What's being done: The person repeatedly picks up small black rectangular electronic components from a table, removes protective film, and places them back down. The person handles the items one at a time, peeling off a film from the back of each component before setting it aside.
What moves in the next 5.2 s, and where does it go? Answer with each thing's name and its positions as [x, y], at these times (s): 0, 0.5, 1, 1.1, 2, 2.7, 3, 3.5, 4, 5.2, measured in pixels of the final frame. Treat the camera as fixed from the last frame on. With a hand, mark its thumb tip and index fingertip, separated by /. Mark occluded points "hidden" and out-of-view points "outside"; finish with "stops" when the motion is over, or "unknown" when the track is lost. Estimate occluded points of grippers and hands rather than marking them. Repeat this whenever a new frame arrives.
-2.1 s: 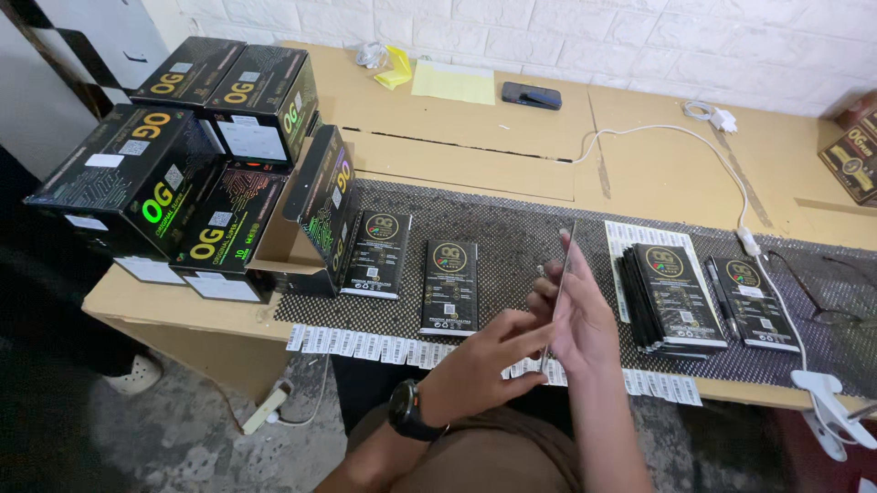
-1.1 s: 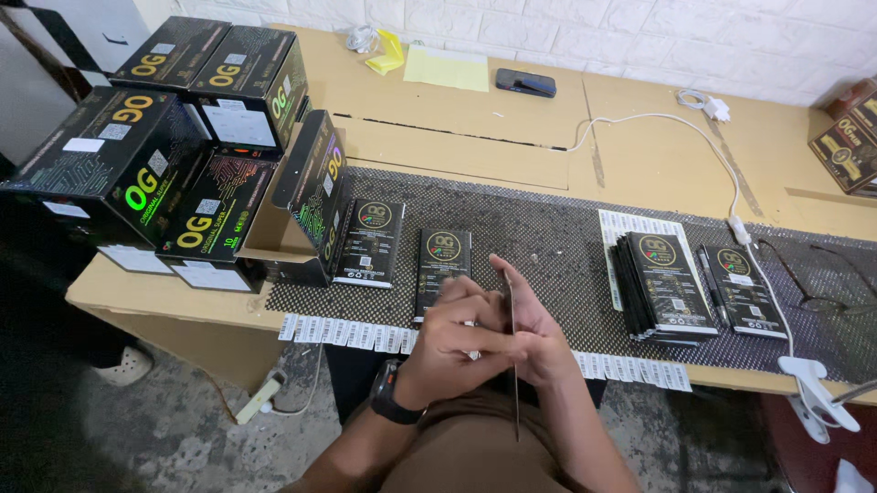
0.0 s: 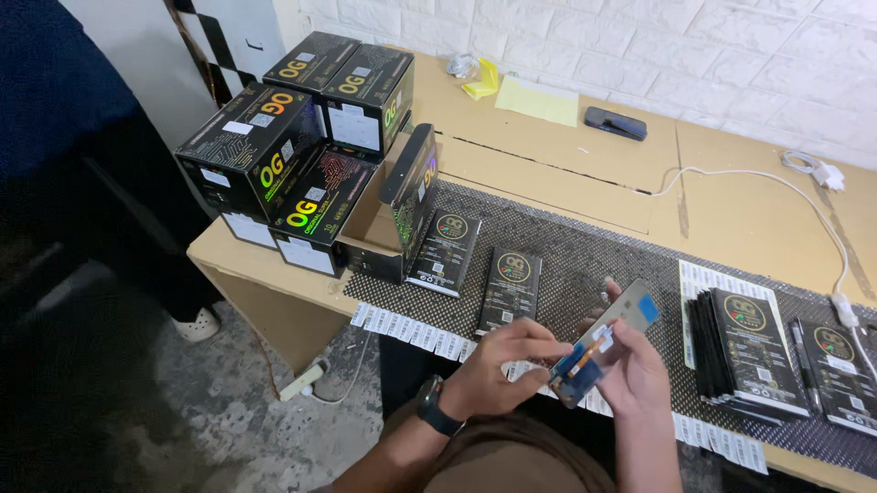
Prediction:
phone display panel with printed film and orange flex cable: [603, 344] [619, 331] [593, 289] [594, 295] [578, 276] [606, 317] [606, 322] [602, 333] [604, 338] [596, 334]
left hand: [550, 367]/[568, 348] [548, 351]/[557, 341] [528, 326]/[531, 315] [529, 332]/[533, 320] [548, 337]/[542, 329] [528, 344]/[537, 322] [514, 330]/[521, 287] [506, 339]/[510, 297] [511, 337]/[511, 293] [499, 339]/[505, 296]
right hand: [615, 323]/[609, 283] [677, 326]/[637, 275] [693, 303]/[692, 289] [695, 308]/[696, 295] [557, 351]/[560, 351] [693, 420]/[693, 418] [676, 435]/[674, 432] [670, 453]/[669, 450] [676, 455]/[672, 457] [679, 433]/[679, 429]

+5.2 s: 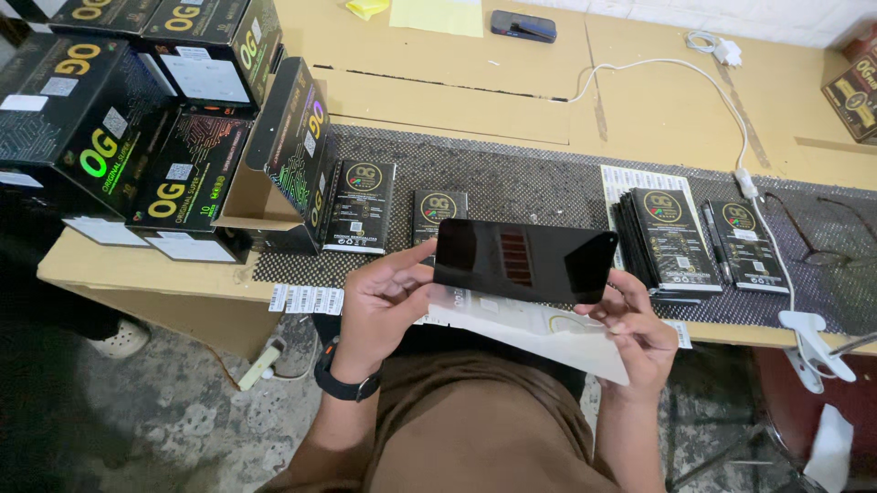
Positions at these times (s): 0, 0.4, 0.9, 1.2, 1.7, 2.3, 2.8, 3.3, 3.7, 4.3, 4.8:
phone display panel with printed film and orange flex cable: [525, 262] [527, 261] [530, 263] [535, 272] [532, 286] [539, 293] [541, 304] [540, 298] [528, 228] [524, 226] [517, 220]
left hand: [427, 290]/[425, 243] [443, 287]/[438, 240] [446, 280]/[442, 233] [449, 284]/[450, 233] [455, 266]/[470, 253] [466, 275]/[474, 274] [474, 283]/[486, 282] [466, 276]/[477, 273] [487, 273]/[477, 254] [474, 277]/[466, 261] [494, 285]/[473, 265]
right hand: [614, 338]/[613, 334] [618, 322]/[620, 319] [619, 307]/[634, 291] [615, 319]/[621, 309] [620, 312]/[618, 313] [628, 283]/[623, 285] [651, 287]/[648, 286] [637, 329]/[633, 331] [565, 340]/[552, 287] [632, 230]/[610, 196] [506, 287]/[504, 273]

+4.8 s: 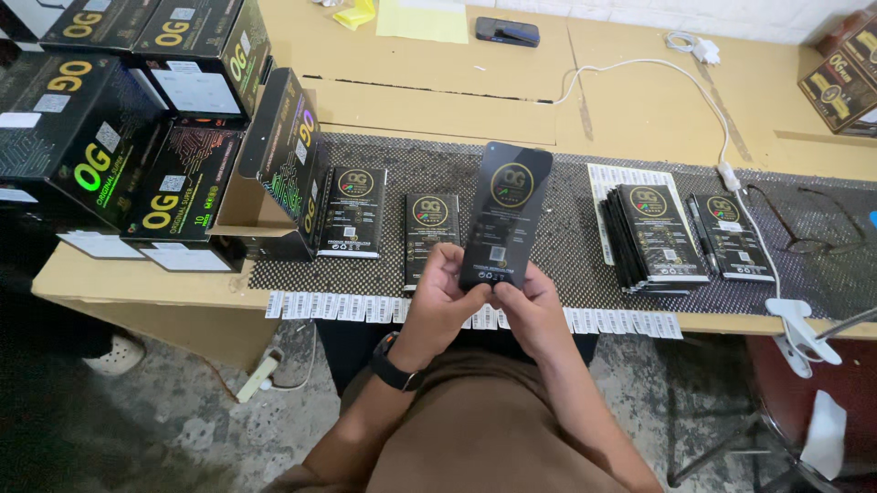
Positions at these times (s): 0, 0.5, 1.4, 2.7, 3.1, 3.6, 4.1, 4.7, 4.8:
phone display panel with printed film and orange flex cable: [504, 219] [519, 229] [526, 239] [465, 230] [460, 225] [441, 200] [453, 189] [469, 226] [472, 242]
left hand: [484, 284]/[463, 265] [494, 294]/[473, 274] [501, 300]/[481, 280] [457, 314]/[478, 238] [463, 306]/[476, 232] [457, 266]/[456, 203] [469, 277]/[469, 198] [473, 291]/[481, 236] [471, 308]/[483, 251]
right hand: [496, 286]/[494, 272] [516, 272]/[508, 269] [536, 276]/[519, 252] [490, 362]/[469, 350] [498, 366]/[471, 364] [486, 364]/[479, 340] [494, 361]/[504, 331] [536, 390]/[528, 365] [581, 367]/[573, 344]

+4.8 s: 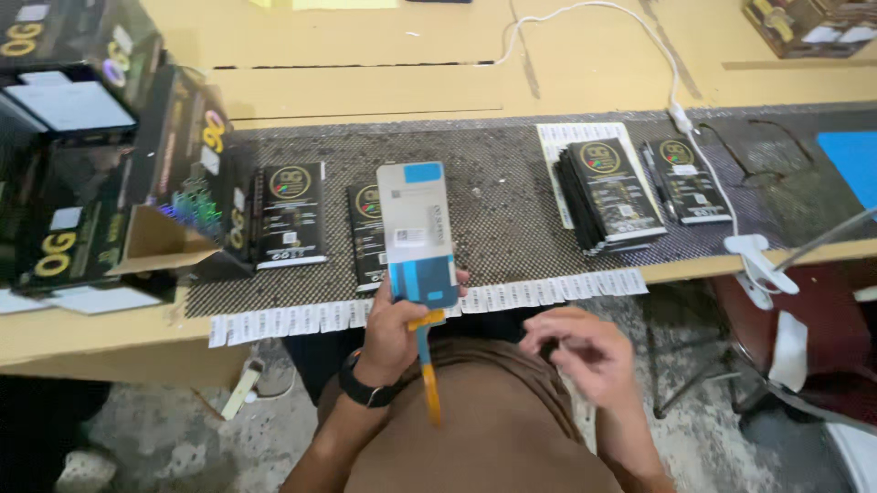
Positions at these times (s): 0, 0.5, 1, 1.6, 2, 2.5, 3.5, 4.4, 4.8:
phone display panel with printed film and orange flex cable: [418, 236] [420, 241] [441, 247] [448, 247] [438, 245] [464, 260] [434, 235] [528, 234] [543, 230]
black OG packaging sleeve: [369, 236] [369, 236] [369, 236] [369, 236] [369, 236] [369, 236] [369, 236] [378, 231] [407, 257]
small white barcode sticker: [637, 281] [628, 284] [641, 280] [437, 241] [423, 240] [452, 243] hidden hidden hidden
left hand: [427, 306]/[432, 243] [431, 312]/[445, 256] [442, 321]/[457, 264] [447, 312]/[449, 256] [448, 316]/[449, 266] [461, 339]/[478, 268] [444, 298]/[423, 231] [412, 261]/[407, 238] [443, 278]/[419, 243]
right hand: [546, 350]/[534, 328] [643, 294]/[628, 288] [662, 300]/[649, 310] [436, 242]/[456, 230] [423, 243]/[446, 217] [450, 241]/[521, 148] [538, 266]/[473, 236] [505, 257]/[515, 249] [520, 252]/[531, 243]

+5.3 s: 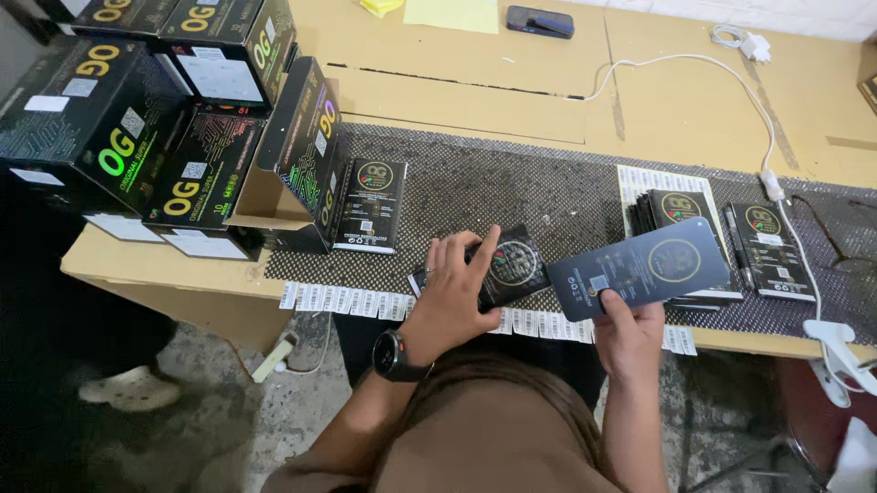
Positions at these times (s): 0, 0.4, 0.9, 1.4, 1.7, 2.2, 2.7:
phone display panel with printed film and orange flex cable: [637, 268] [656, 270] [668, 275] [665, 267] [634, 283] hidden hidden
black OG packaging sleeve: [482, 277] [496, 284] [497, 289] [534, 301] [547, 306] [579, 281] [713, 239]
left hand: [494, 310]/[496, 229] [497, 321]/[517, 243] [501, 319]/[527, 251] [542, 351]/[543, 253] [556, 347]/[557, 255] [603, 333]/[557, 216] [697, 344]/[688, 256]
right hand: [608, 287]/[622, 272] [619, 293]/[639, 271] [626, 306]/[651, 280] [610, 296]/[624, 269] [619, 300]/[607, 273] [552, 344]/[596, 270] [714, 252]/[749, 230]

